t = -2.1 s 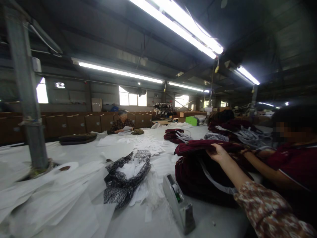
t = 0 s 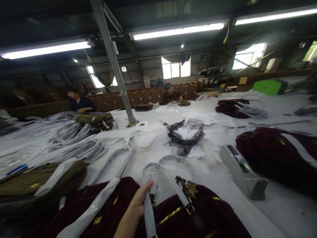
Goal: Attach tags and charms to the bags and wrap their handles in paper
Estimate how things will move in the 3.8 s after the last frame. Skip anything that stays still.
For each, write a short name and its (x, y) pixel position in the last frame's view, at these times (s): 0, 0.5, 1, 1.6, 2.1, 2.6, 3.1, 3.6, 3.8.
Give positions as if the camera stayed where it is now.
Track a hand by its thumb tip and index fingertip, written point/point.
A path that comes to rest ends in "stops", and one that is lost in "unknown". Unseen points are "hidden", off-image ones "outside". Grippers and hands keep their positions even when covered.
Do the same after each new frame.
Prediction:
maroon bag with gold zippers and charm: (193, 217) (195, 202) (186, 199) (186, 211) (177, 216) (178, 208) (168, 209) (159, 208) (182, 200)
left hand: (154, 181)/(154, 182) (158, 169)/(158, 163) (160, 172)/(159, 160) (152, 173)/(152, 171) (155, 154)/(156, 155) (167, 169)/(169, 162) (158, 178)/(151, 187) (164, 181)/(156, 200) (157, 180)/(148, 196)

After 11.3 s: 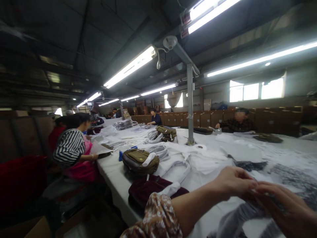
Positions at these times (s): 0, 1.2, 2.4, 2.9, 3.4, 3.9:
maroon bag with gold zippers and charm: (243, 226) outside hidden (244, 213) outside outside
long white paper strip: (258, 187) (248, 179) hidden hidden hidden hidden
left hand: (261, 188)/(262, 186) (234, 177)/(228, 174) (227, 189)/(214, 174) (235, 185)/(230, 186) (233, 187)/(226, 182) (188, 235)/(183, 228)
right hand: (259, 196)/(255, 190) (255, 188)/(247, 179) unknown

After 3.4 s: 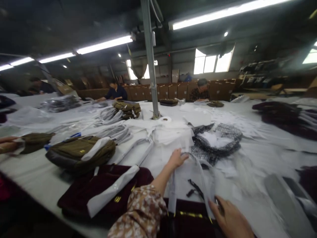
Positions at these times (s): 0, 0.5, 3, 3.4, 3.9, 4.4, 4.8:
maroon bag with gold zippers and charm: (188, 221) outside outside outside outside outside outside
small white paper piece: hidden hidden (239, 191) (228, 192) (169, 218) (161, 210) (154, 216)
left hand: (190, 157)/(185, 152) (138, 235)/(136, 223) (157, 222)/(158, 212) (153, 223)/(156, 217) (150, 227)/(156, 225) (148, 227)/(154, 224) (148, 225)/(154, 224)
right hand: (215, 211)/(214, 202) (214, 206)/(218, 203) (243, 192)/(238, 188) (230, 197)/(229, 193) (167, 215)/(171, 211) (161, 205)/(165, 203) (153, 218)/(155, 217)

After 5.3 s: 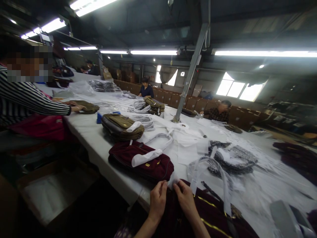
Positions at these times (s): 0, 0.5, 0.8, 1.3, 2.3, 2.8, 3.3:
left hand: (166, 184)/(168, 182) (168, 185)/(170, 188) (171, 187)/(170, 180) (169, 187)/(171, 190) (170, 188)/(173, 189) (169, 189)/(173, 189) (170, 192)/(174, 194)
right hand: (174, 184)/(172, 186) (173, 184)/(170, 179) (173, 186)/(170, 183) (173, 186)/(170, 185) (173, 187)/(170, 185) (173, 187)/(170, 186) (173, 187)/(170, 188)

